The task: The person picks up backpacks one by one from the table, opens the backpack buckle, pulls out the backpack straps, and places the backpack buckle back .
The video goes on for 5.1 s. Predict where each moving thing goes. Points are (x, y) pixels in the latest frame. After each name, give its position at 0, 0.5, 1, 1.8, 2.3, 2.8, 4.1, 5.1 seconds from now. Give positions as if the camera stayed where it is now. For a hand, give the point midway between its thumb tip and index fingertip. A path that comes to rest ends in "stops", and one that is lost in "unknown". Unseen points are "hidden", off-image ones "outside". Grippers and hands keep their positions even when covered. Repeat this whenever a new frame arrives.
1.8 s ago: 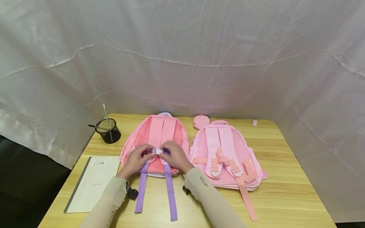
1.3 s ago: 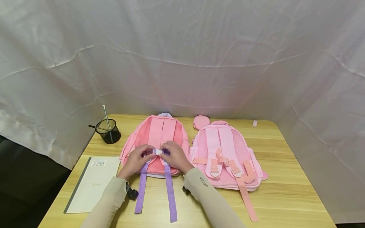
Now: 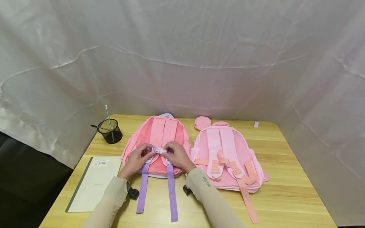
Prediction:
right hand: (164, 153) (164, 152) (164, 151) (166, 150) (167, 150) (167, 150) (157, 147) (157, 147)

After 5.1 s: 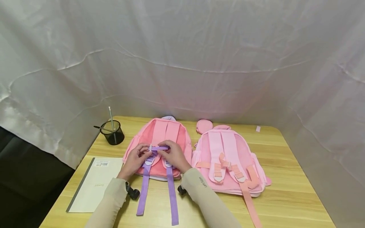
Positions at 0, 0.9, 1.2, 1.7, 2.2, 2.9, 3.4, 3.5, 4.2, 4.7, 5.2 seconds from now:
left hand: (153, 150) (153, 151) (153, 151) (153, 151) (154, 151) (157, 152) (154, 151) (154, 153) (158, 155) stops

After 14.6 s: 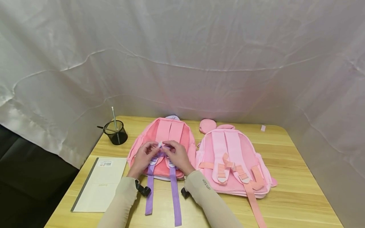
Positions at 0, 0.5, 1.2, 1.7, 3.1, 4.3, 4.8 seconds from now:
left hand: (160, 146) (162, 148) (162, 148) (163, 148) (166, 151) stops
right hand: (163, 145) (163, 148) (164, 145) (164, 146) (175, 137) (187, 140) (188, 142)

